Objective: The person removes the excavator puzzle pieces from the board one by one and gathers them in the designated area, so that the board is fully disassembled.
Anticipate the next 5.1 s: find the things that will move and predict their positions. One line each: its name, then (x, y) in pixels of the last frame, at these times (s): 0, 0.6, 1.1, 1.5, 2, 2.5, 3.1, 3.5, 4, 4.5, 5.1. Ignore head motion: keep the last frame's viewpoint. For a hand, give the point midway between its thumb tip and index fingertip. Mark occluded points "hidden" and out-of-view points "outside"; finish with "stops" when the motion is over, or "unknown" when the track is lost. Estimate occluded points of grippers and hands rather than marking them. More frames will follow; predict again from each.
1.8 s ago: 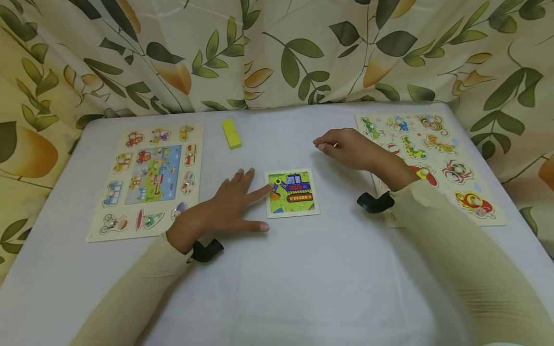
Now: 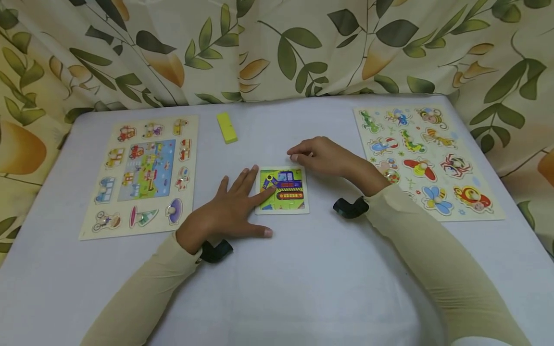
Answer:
green jigsaw corner piece with excavator arm: (267, 177) (267, 177) (267, 177) (267, 177) (267, 177) (262, 177) (262, 177) (262, 175) (265, 170) (279, 168) (298, 169)
right hand: (300, 157) (285, 162) (277, 165) (274, 167) (272, 171) (273, 171) (273, 170) (273, 167) (276, 162) (290, 160) (311, 162)

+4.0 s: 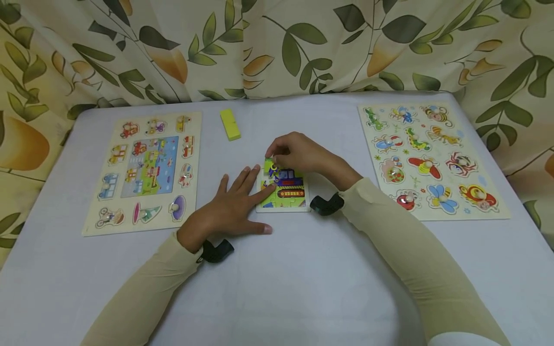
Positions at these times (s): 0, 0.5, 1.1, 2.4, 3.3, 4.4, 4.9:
green jigsaw corner piece with excavator arm: (270, 168) (284, 166) (303, 167) (317, 175) stops
right hand: (280, 160) (294, 158) (315, 160) (328, 169) (328, 158) (301, 157) (291, 163)

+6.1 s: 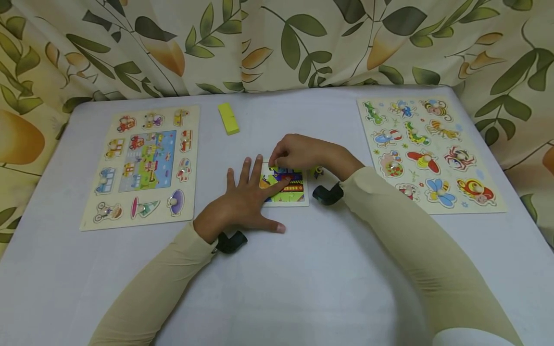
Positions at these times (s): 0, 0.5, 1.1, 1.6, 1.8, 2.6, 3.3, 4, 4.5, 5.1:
jigsaw edge piece with blue cab window: (281, 170) (281, 170) (283, 169) (283, 168) (284, 168) (283, 169) (291, 163) (312, 166) (327, 166) (336, 168)
right hand: (283, 166) (284, 166) (287, 163) (287, 163) (287, 163) (289, 164) (297, 157) (319, 159) (333, 159) (344, 162)

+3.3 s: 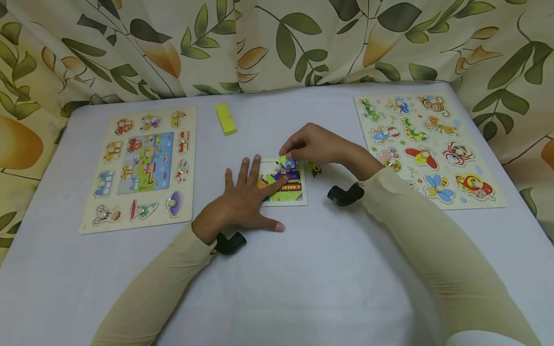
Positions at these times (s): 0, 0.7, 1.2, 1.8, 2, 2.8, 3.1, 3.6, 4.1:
jigsaw edge piece with blue cab window: (288, 162) (310, 165) (324, 164) (334, 166) stops
right hand: (295, 156) (317, 158) (331, 158) (341, 160) (341, 160) (342, 162) (343, 163) (338, 157) (340, 139)

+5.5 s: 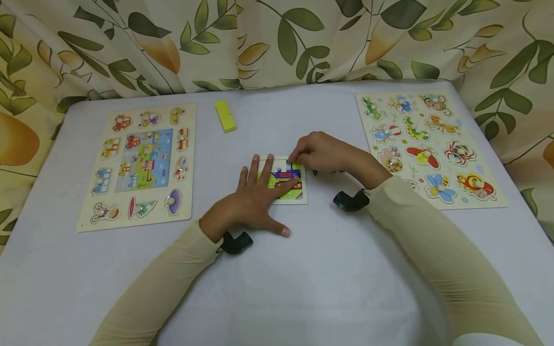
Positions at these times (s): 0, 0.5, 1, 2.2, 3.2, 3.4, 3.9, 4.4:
green jigsaw corner piece with cab rear: (294, 166) (294, 167) (294, 166) (293, 164) (296, 161) (299, 161) (318, 159) (338, 157)
right hand: (302, 161) (300, 164) (299, 164) (301, 159) (303, 157) (306, 157) (325, 153) (346, 152)

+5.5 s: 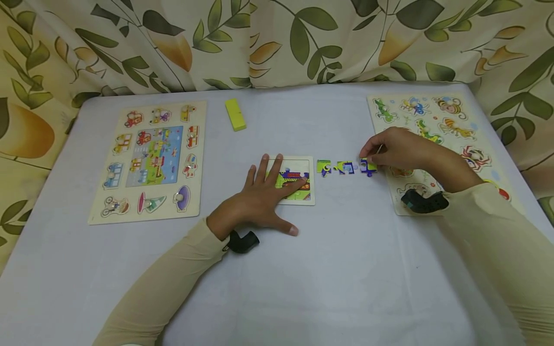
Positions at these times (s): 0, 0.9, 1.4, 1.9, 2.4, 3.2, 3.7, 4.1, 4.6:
right hand: (374, 159) (374, 159) (368, 150) (352, 147) (328, 149) (295, 159) (284, 162) (281, 167) (281, 170)

